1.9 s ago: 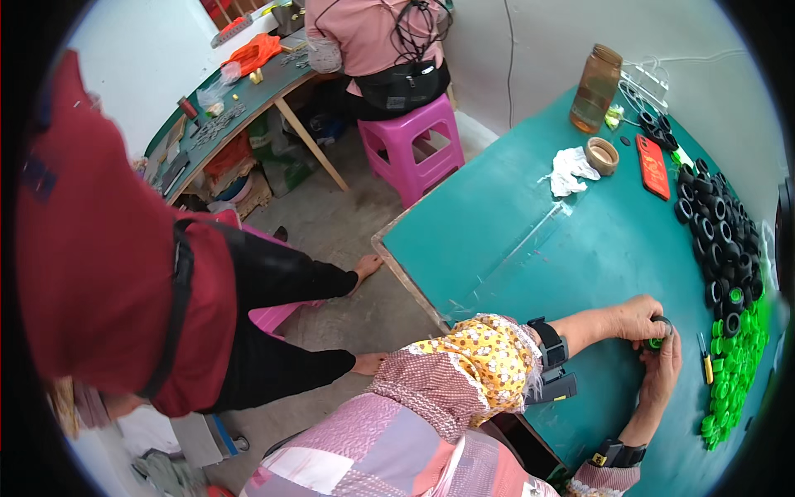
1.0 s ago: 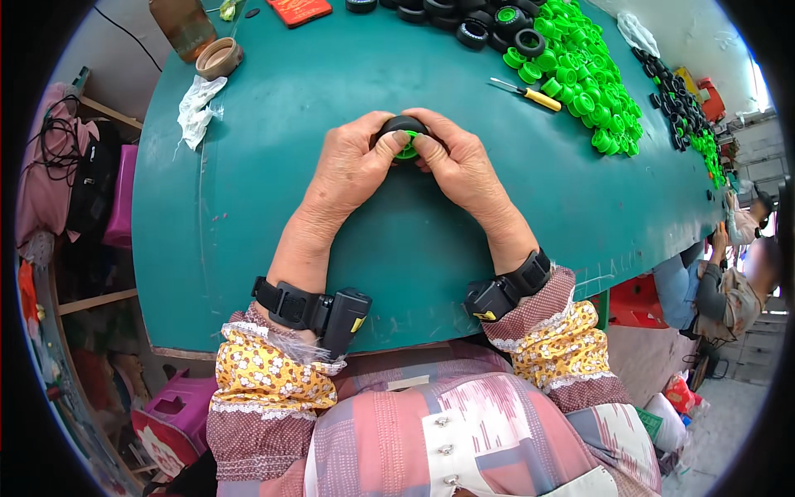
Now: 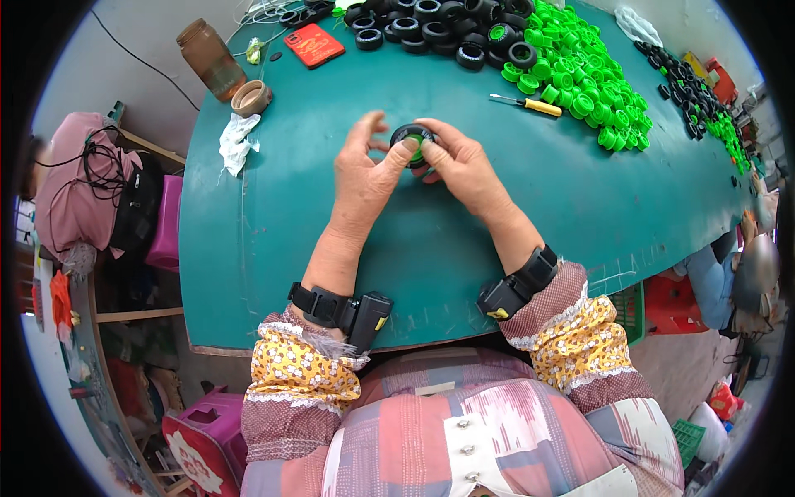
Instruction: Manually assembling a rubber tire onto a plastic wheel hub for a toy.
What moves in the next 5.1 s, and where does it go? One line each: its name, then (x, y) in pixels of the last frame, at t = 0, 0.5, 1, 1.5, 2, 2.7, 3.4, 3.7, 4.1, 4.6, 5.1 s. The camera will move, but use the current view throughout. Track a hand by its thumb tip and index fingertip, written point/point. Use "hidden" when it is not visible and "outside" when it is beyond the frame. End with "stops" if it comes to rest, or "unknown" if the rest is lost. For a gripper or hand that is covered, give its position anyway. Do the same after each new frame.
black toy tire with green hub: (412, 145) (390, 135) (401, 139) (406, 142) (382, 155) (399, 151) (400, 149) (402, 154) (406, 147) (405, 144) (408, 136)
left hand: (404, 136)/(390, 117) (386, 110)/(383, 117) (395, 121)/(388, 127) (398, 125)/(391, 131) (367, 115)/(370, 150) (382, 119)/(382, 135) (389, 121)/(387, 132) (393, 120)/(394, 132) (392, 121)/(390, 133) (411, 127)/(396, 129) (416, 134)/(414, 132)
right hand: (424, 138)/(414, 129) (405, 113)/(387, 121) (421, 116)/(395, 125) (421, 115)/(398, 126) (383, 141)/(379, 142) (413, 128)/(392, 144) (409, 123)/(394, 142) (403, 124)/(395, 152) (422, 124)/(395, 139) (424, 121)/(402, 135) (426, 113)/(408, 125)

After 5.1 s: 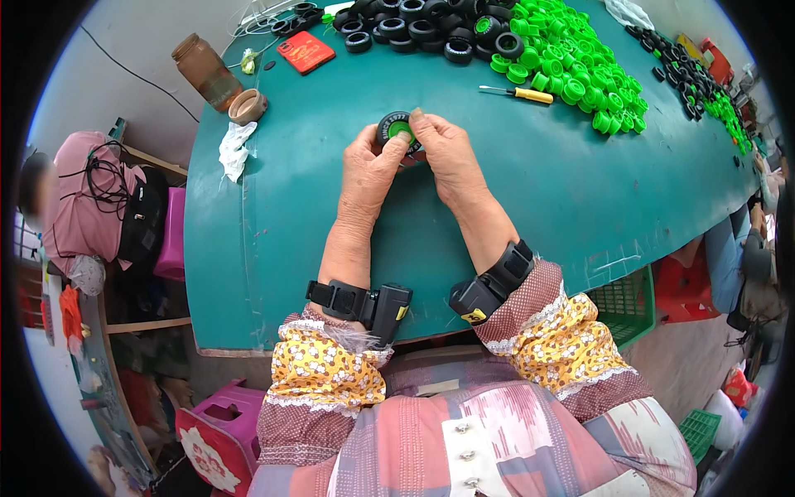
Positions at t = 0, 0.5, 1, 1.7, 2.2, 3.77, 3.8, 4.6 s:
black toy tire with green hub: (399, 134) (407, 142) (408, 142) (382, 129) (395, 148) hidden hidden (393, 130)
left hand: (405, 131)/(405, 130) (419, 143)/(410, 144) (418, 148)/(408, 145) (387, 129)/(392, 129) (385, 119)/(390, 132) (570, 257)/(573, 258) (560, 250)/(563, 252) (379, 122)/(387, 117)
right hand: (414, 110)/(398, 123) (422, 112)/(410, 135) (424, 109)/(408, 126) (424, 102)/(403, 115) (400, 124)/(391, 141) (439, 230)/(447, 227) (430, 232)/(437, 229) (400, 131)/(395, 130)

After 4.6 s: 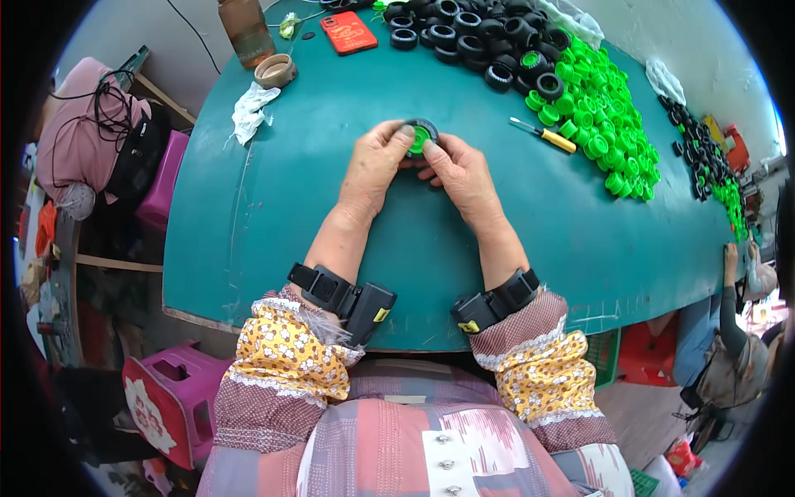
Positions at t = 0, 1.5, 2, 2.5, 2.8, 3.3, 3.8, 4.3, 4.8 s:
black toy tire with green hub: (419, 139) (428, 163) (447, 158) (443, 159) (456, 155) (470, 146) (501, 145) (492, 136) (493, 140)
left hand: (408, 128)/(415, 124) (445, 162)/(447, 148) (448, 144)/(449, 146) (452, 162)/(456, 155) (459, 170)/(465, 144) (463, 163)/(461, 164) (483, 163)/(482, 178) (467, 151)/(472, 165) (472, 153)/(476, 165)
right hand: (427, 142)/(419, 139) (411, 181)/(438, 137) (424, 169)/(445, 131) (423, 177)/(439, 133) (440, 173)/(453, 114) (459, 158)/(471, 123) (492, 149)/(507, 124) (480, 147)/(498, 118) (477, 151)/(500, 120)

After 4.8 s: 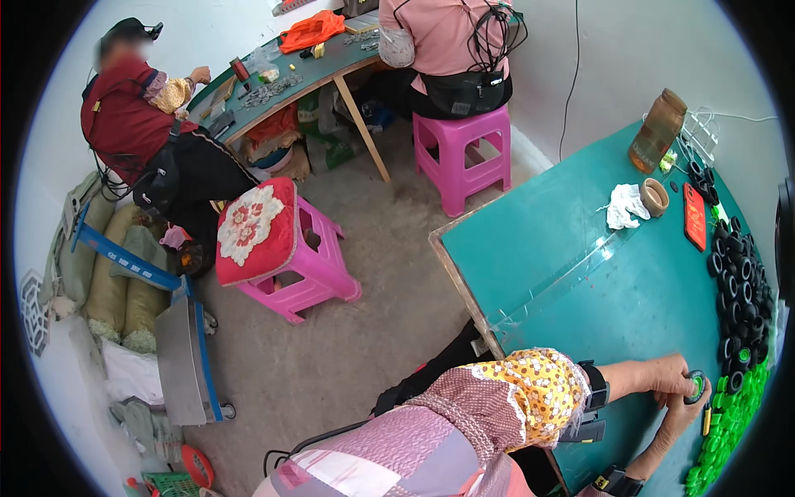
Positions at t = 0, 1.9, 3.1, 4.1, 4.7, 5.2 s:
black toy tire with green hub: (694, 386) (667, 369) (670, 358) (651, 376) (639, 373) (668, 336)
left hand: (686, 387)/(677, 393) (677, 360)/(674, 363) (665, 369)/(664, 363) (669, 364)/(657, 368) (658, 362)/(648, 366) (680, 327)/(678, 335)
right hand: (680, 382)/(703, 375) (656, 370)/(680, 362) (660, 362)/(680, 357) (638, 377)/(660, 374) (622, 378)/(649, 375) (658, 341)/(677, 336)

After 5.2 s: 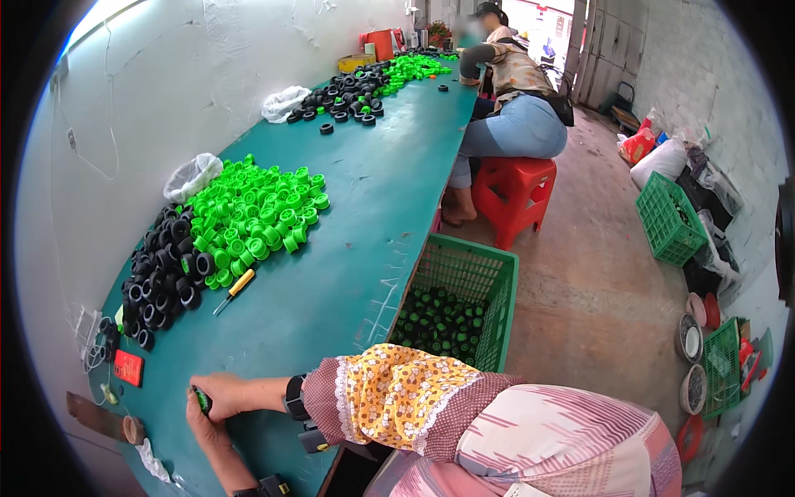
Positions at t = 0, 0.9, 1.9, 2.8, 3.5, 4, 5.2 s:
black toy tire with green hub: (201, 400) (206, 390) (183, 411) (192, 410) (196, 411) (197, 410) (207, 408)
yellow-handled screwdriver: (234, 291) (234, 291) (214, 395) (224, 410) (229, 416) (227, 420) (206, 413)
left hand: (189, 392)/(197, 383) (216, 391)/(199, 384) (183, 408)/(181, 401) (200, 406)/(189, 392) (208, 409)/(194, 394) (208, 409)/(193, 392) (213, 405)/(204, 399)
right hand: (208, 413)/(197, 388) (207, 403)/(196, 372) (205, 392)/(201, 386) (207, 402)/(198, 398) (210, 409)/(199, 401) (206, 407)/(204, 417) (212, 410)/(196, 399)

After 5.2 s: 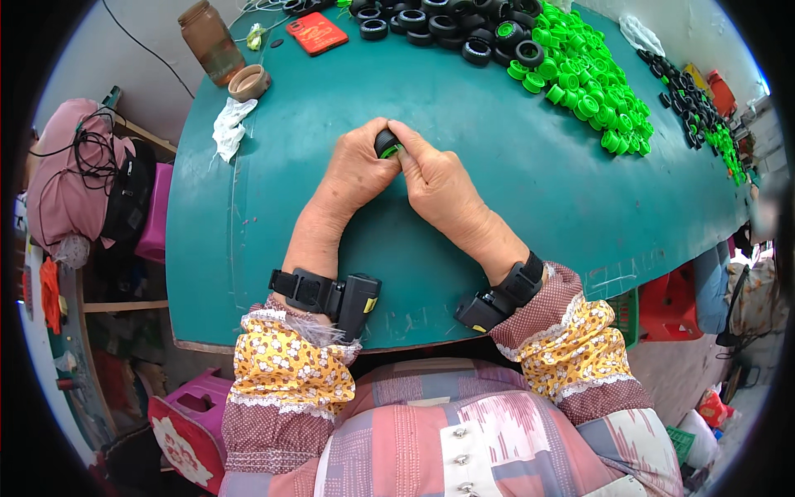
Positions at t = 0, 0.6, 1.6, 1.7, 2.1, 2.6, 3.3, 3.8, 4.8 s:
black toy tire with green hub: (389, 144) (394, 134) (392, 133) (389, 140) (393, 136) (391, 144) (403, 130) (396, 134) (394, 135)
yellow-handled screwdriver: (405, 154) (409, 142) (408, 145) (399, 151) (403, 146) (399, 156) (441, 183) (467, 167) (505, 145)
left hand: (401, 150)/(396, 135) (410, 138)/(404, 119) (411, 141)/(401, 135) (408, 152)/(397, 149) (409, 141)/(405, 129) (403, 157)/(401, 148) (416, 137)/(409, 120) (413, 143)/(409, 116) (360, 102)/(401, 123)
right hand: (405, 155)/(396, 127) (411, 143)/(407, 116) (411, 138)/(408, 116) (407, 148)/(405, 119) (409, 144)/(411, 119) (403, 160)/(408, 135) (419, 134)/(417, 117) (413, 143)/(413, 118) (421, 152)/(438, 100)

